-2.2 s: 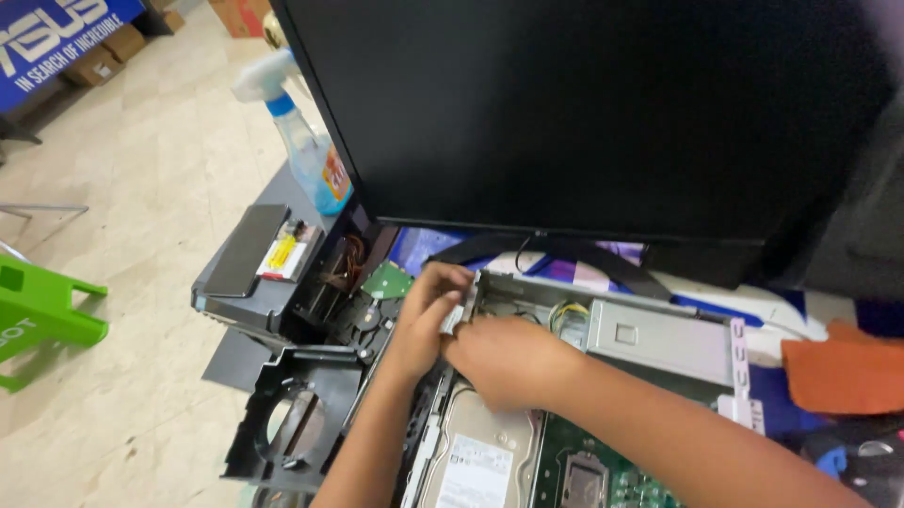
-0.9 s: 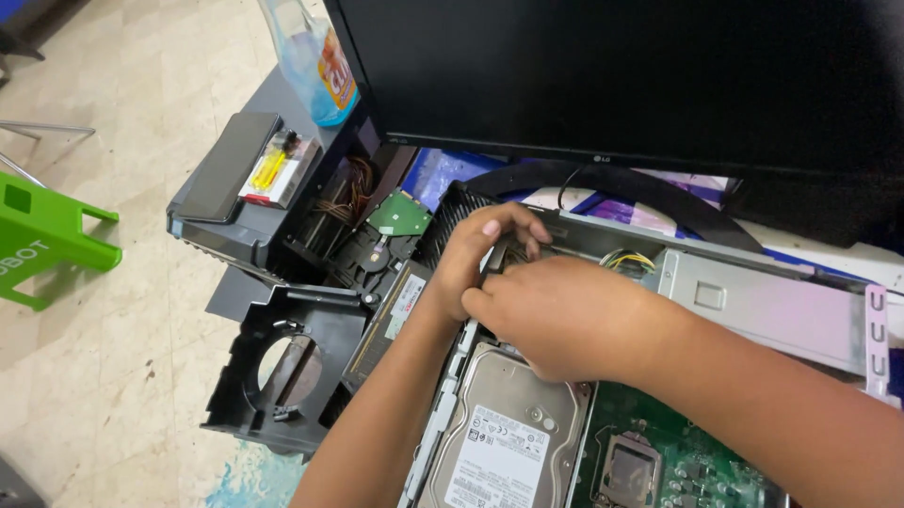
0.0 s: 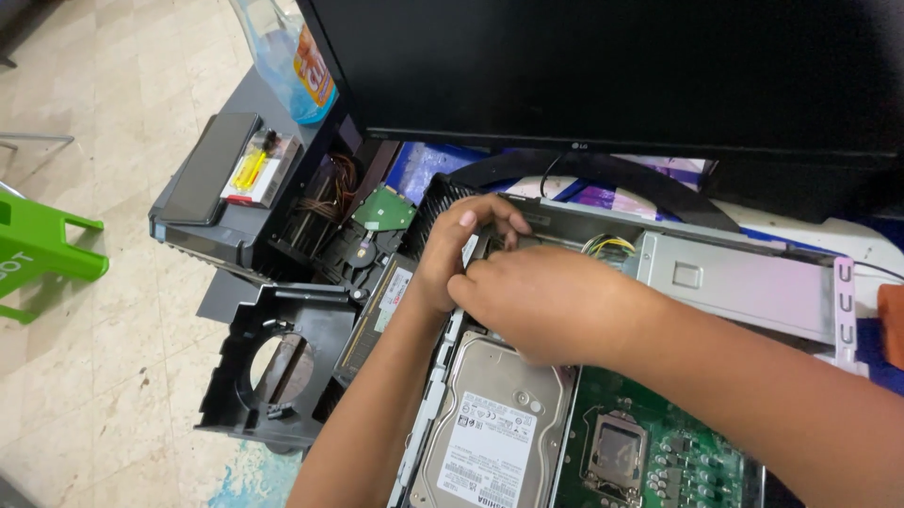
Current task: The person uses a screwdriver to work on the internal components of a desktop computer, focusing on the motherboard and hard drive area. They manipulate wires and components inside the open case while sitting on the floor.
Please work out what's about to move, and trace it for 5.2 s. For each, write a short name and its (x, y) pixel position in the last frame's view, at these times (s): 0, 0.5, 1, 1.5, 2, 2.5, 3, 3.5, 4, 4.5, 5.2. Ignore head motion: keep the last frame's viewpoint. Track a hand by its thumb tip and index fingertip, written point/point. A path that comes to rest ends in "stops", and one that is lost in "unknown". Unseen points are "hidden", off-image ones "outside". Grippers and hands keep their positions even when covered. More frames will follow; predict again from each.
left hand: (471, 212)/(530, 230) (476, 214)/(531, 232) (504, 212)/(524, 225) (538, 240)/(531, 240) (591, 304)/(558, 216) (588, 316)/(565, 225) (590, 320)/(564, 227) (591, 321)/(556, 225) (592, 320)/(554, 228) stops
right hand: (519, 324)/(491, 301) (491, 324)/(484, 302) (496, 313)/(483, 269) outside outside outside outside outside outside outside outside

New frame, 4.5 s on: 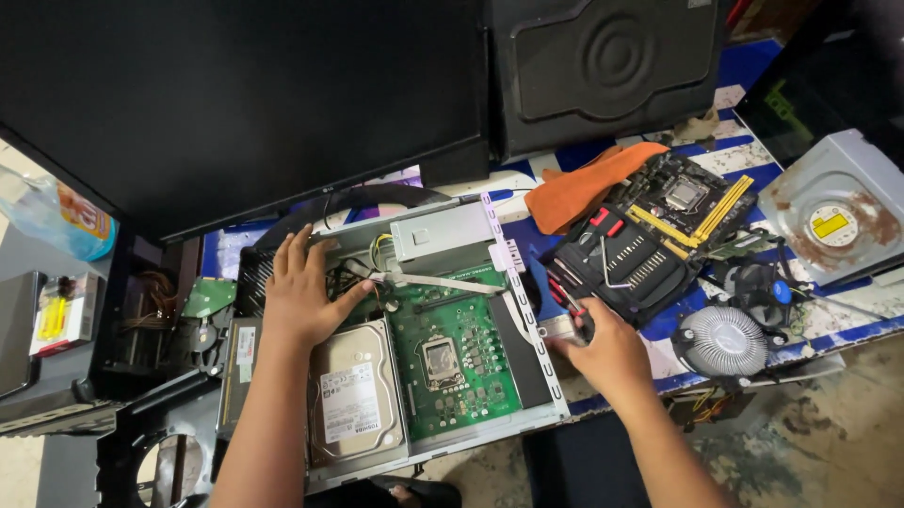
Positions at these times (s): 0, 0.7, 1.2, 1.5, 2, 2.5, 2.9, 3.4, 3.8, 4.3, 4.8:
red and black screwdriver: (578, 316) (589, 255) (588, 265) (592, 275) (587, 336) (672, 291) (603, 274) (580, 307) (578, 326) (576, 336) (570, 331)
blue-handled paintbrush: (555, 319) (554, 319) (554, 319) (554, 319) (553, 323) (617, 274) (570, 254) (564, 258) (558, 265) stops
right hand: (550, 342)/(574, 312) (590, 269)/(595, 259) (589, 267)/(586, 261) (590, 283)/(587, 264) (558, 350)/(579, 339) (627, 297)/(645, 286) (571, 273)/(593, 265) (558, 307)/(583, 275) (566, 323)/(579, 288) (559, 326)/(575, 304) (559, 328)/(571, 304)

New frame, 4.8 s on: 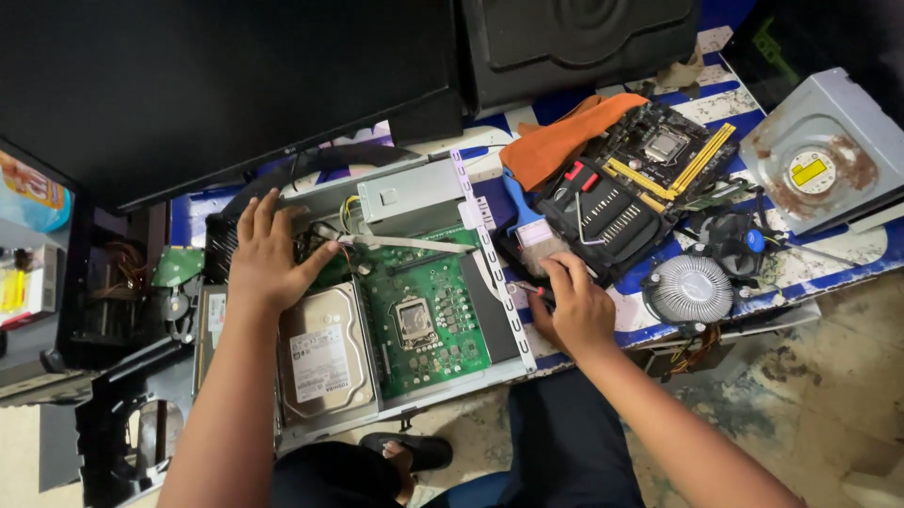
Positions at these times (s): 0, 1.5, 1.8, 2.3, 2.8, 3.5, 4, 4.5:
red and black screwdriver: (540, 291) (546, 284) (546, 285) (529, 294) (553, 307) (537, 316) (547, 317) (494, 260)
left hand: (340, 247)/(298, 215) (335, 249)/(296, 218) (333, 250)/(300, 230) (330, 249)/(296, 234) (337, 253)/(288, 218) (337, 260)/(294, 243) (308, 243)/(278, 230) (357, 379)/(299, 329)
right hand: (529, 288)/(541, 263) (543, 279)/(543, 265) (538, 283)/(546, 267) (519, 300)/(512, 276) (564, 333)/(556, 297) (531, 349)/(529, 307) (538, 333)/(539, 314) (480, 264)/(492, 247)

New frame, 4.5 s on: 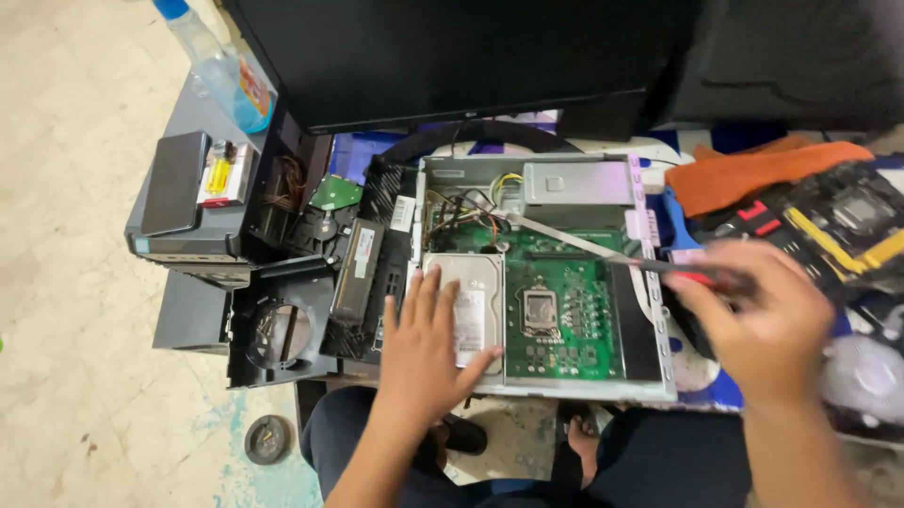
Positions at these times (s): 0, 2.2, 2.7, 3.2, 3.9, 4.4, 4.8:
red and black screwdriver: (692, 274) (441, 226) hidden hidden hidden hidden hidden
right hand: (672, 273)/(696, 260) (444, 235)/(445, 232) (450, 239)/(437, 233) (461, 249)/(464, 258) (423, 233)/(429, 222) (427, 232)/(435, 223) (451, 238)/(455, 222)

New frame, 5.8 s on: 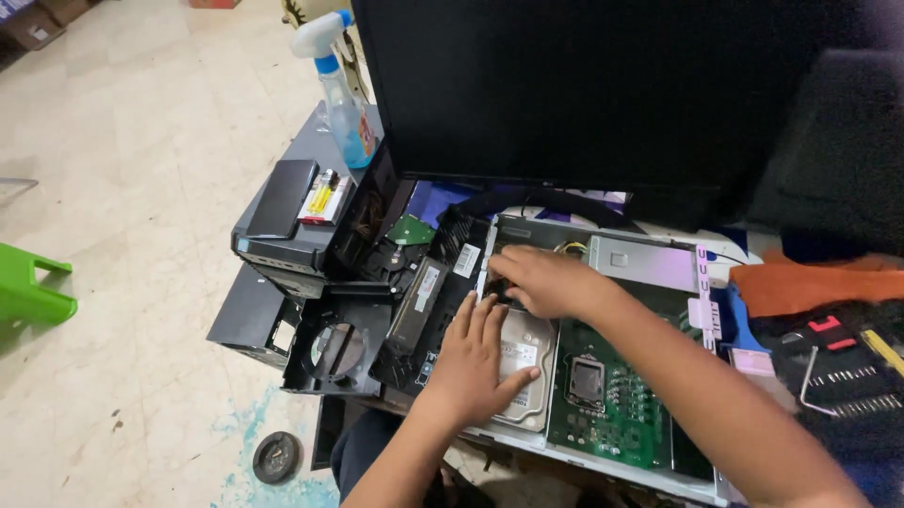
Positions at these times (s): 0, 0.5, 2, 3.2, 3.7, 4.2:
right hand: (511, 295)/(498, 281) (491, 292)/(507, 277) (487, 286)/(509, 281) (498, 298)/(511, 284) (515, 295)/(506, 286) (533, 271)/(519, 259)

